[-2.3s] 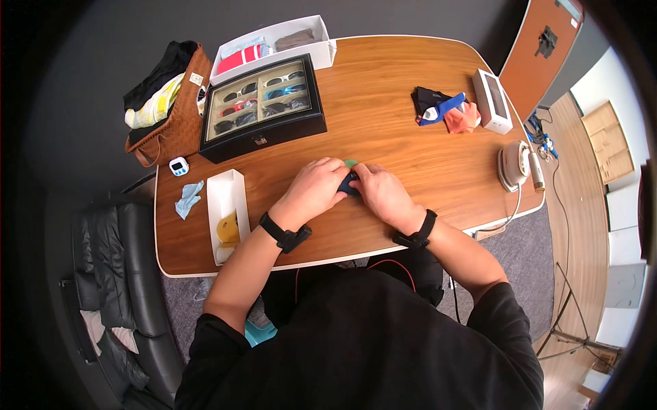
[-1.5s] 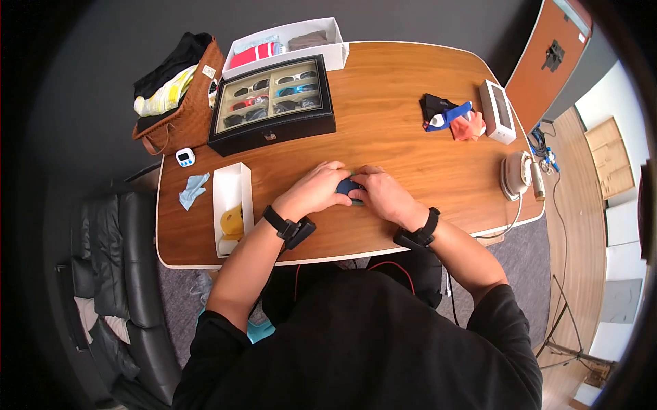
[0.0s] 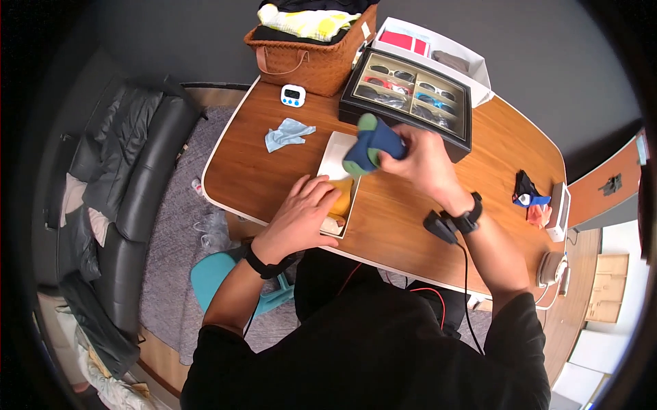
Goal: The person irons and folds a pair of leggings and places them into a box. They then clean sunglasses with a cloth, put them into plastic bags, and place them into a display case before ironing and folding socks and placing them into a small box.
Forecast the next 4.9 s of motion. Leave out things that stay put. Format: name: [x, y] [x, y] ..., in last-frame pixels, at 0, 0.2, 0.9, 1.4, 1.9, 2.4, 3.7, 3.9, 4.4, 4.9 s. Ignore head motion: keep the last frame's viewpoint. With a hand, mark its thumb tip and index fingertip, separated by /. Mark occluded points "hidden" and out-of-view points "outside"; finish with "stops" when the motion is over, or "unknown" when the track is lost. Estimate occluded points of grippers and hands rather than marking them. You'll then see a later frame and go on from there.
folded navy and green socks: [374, 145] [339, 149] [336, 153] [331, 185] [331, 185] [329, 187] [344, 188] stops
small open white box: [338, 182] [337, 183] [337, 186] [338, 179] [343, 180] [343, 180] [374, 183] stops
blue sock with orange stripes: hidden hidden hidden hidden hidden hidden [542, 205] [557, 223] [589, 196] [600, 255]
orange PATRONAGE sock: hidden hidden hidden hidden hidden hidden hidden [546, 229] [526, 239] [526, 239]
black folded fabric: hidden hidden hidden hidden hidden hidden [537, 190] [554, 211] [505, 226] [493, 197]
left hand: [333, 242]/[339, 191] [336, 239]/[345, 192] [334, 238]/[338, 210] [333, 238]/[335, 203] [331, 233]/[331, 204] [327, 237]/[323, 218] [487, 236]/[501, 223] [532, 226]/[545, 207] [540, 230]/[546, 200] [498, 200]/[503, 190]
right hand: [384, 158]/[389, 141] [353, 160]/[360, 148] [354, 162]/[355, 155] [346, 189]/[347, 186] [339, 193]/[347, 186] [343, 194]/[344, 185] [541, 210]/[545, 205] [541, 226]/[548, 222] [621, 175]/[618, 169] [621, 243]/[616, 241]

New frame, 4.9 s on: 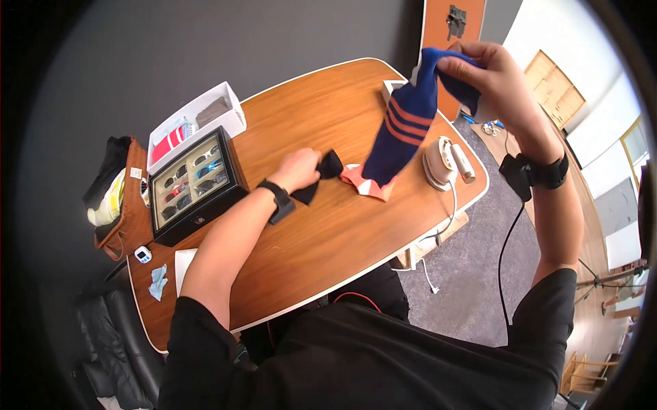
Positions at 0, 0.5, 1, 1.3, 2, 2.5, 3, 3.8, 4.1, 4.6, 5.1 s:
blue sock with orange stripes: [408, 121] [398, 154] [310, 242] [312, 250] [317, 254] stops
orange PATRONAGE sock: [368, 183] [368, 183] [368, 183] [368, 183] [327, 185] [271, 218] [231, 179] [333, 200] [320, 201] [294, 222] [296, 217]
black folded fabric: [318, 175] [302, 136] stops
left hand: [316, 177]/[316, 163] [380, 204]/[386, 183] [263, 271]/[260, 271] [262, 277]/[252, 274] [276, 244]/[256, 209] [231, 233]/[224, 239] [155, 157]/[165, 152] [279, 221]/[270, 201] [265, 219]/[260, 216] [213, 241]/[212, 229] [199, 264]/[203, 256]
right hand: [436, 61]/[434, 68] [446, 92]/[442, 99] [370, 206]/[378, 205] [376, 213]/[388, 208] [326, 170]/[324, 163] [323, 207]/[327, 197] [306, 188]/[308, 185] [395, 193]/[402, 187] [386, 186]/[394, 185] [362, 176]/[361, 178] [377, 180]/[371, 180]

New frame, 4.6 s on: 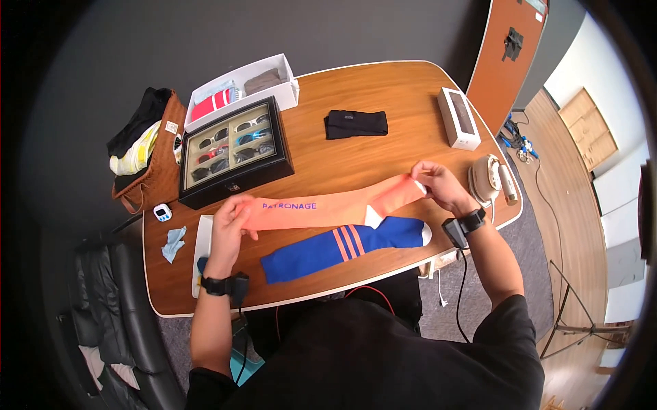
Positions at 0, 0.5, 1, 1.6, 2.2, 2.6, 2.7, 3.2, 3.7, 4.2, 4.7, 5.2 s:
small cream iron: [490, 179] [490, 179] [490, 179] [490, 179] [490, 179] [490, 179] [490, 179] [489, 179] [361, 260] [286, 277] [293, 273] [305, 266]
left hand: [248, 211]/[249, 199] [230, 233]/[236, 226] [266, 219]/[265, 220] [265, 231]/[261, 236] [292, 297]/[277, 260] [297, 315]/[285, 275] [296, 314]/[286, 275] [293, 305]/[284, 276] [289, 306]/[278, 285] [288, 304]/[277, 284] [290, 302]/[280, 282] [291, 303]/[283, 281]
right hand: [414, 176]/[412, 178] [430, 184]/[424, 182] [399, 182]/[411, 190] [408, 185]/[413, 196] [405, 256]/[408, 218] [414, 272]/[421, 221] [412, 273]/[418, 222] [499, 176]/[502, 175] [381, 279]/[381, 260] [281, 291]/[289, 278] [289, 284]/[295, 268] [302, 280]/[311, 266]

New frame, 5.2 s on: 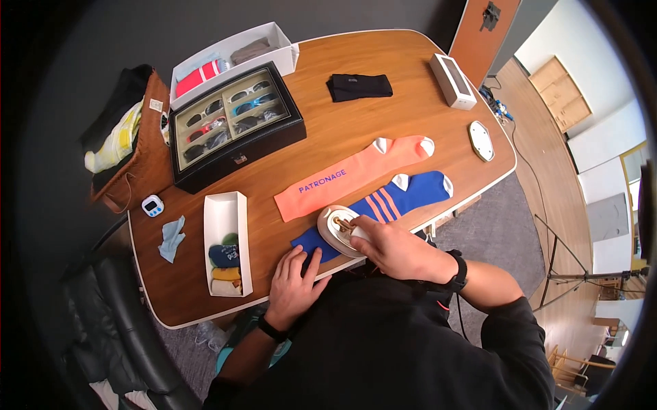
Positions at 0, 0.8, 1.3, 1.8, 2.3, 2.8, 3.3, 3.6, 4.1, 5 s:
small cream iron: [344, 230] [369, 212] [387, 205] [407, 196] [428, 185] [443, 180] [454, 174] [460, 169] [475, 155] [311, 198]
left hand: [327, 276]/[316, 252] [327, 276]/[318, 252] [327, 277]/[317, 252] [327, 275]/[318, 252] [327, 275]/[318, 251] [326, 275]/[318, 252] [325, 275]/[317, 251] [324, 275]/[317, 251] [329, 274]/[319, 247] [329, 260]/[293, 220]
right hand: [354, 243]/[354, 227] [379, 218]/[378, 207] [396, 209]/[394, 200] [418, 198]/[417, 193] [439, 187]/[436, 184] [454, 177]/[451, 178] [465, 169]/[462, 172] [473, 166]/[469, 168] [484, 151]/[480, 155] [312, 197]/[315, 182]

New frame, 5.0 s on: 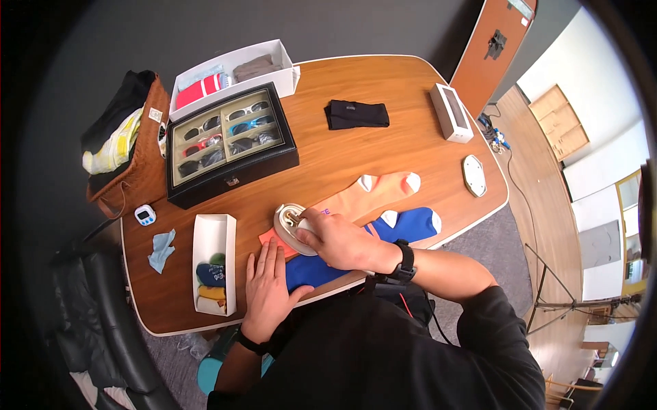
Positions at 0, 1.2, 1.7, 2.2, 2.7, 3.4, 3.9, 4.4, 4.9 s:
blue sock with orange stripes: [373, 234] [373, 234] [373, 234] [373, 234] [373, 234] [373, 234] [373, 234] [368, 244] [359, 214]
small cream iron: [299, 228] [374, 190] [396, 183] [409, 178] [427, 175] [487, 170] stops
right hand: [299, 230]/[303, 213] [381, 188]/[383, 185] [406, 176]/[406, 173] [420, 171]/[417, 171] [436, 169]/[434, 169] [498, 161]/[494, 172] [494, 160]/[489, 171] [424, 216]/[429, 210] [423, 186]/[427, 185]

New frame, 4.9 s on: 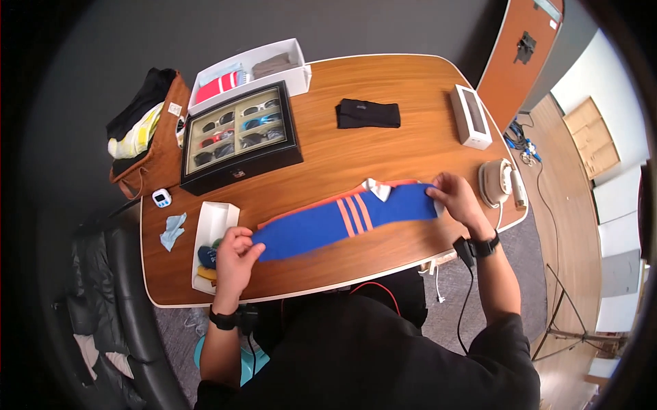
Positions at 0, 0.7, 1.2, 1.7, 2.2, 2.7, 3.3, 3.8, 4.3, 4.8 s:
blue sock with orange stripes: [354, 215] [345, 209] [345, 213] [305, 262] [354, 223] [360, 227] [360, 241] [361, 240] [365, 231] [361, 232]
orange PATRONAGE sock: [337, 198] [371, 191] [396, 186] [351, 237] [349, 240] [350, 240] [352, 252] [352, 249] [354, 243] [354, 242]
left hand: [263, 246]/[252, 236] [275, 235]/[262, 212] [275, 240]/[266, 227] [268, 259]/[268, 255] [319, 278]/[322, 265] [375, 282]/[381, 257] [382, 278]/[380, 276] [374, 280]/[377, 274] [377, 276]/[386, 262] [379, 277]/[392, 262]
right hand: [427, 192]/[432, 191] [411, 187]/[416, 171] [414, 202]/[417, 192] [436, 214]/[429, 207] [399, 256]/[391, 241] [394, 275]/[387, 250] [393, 280]/[390, 263] [417, 239]/[426, 218] [421, 224]/[427, 222] [405, 217]/[407, 215]

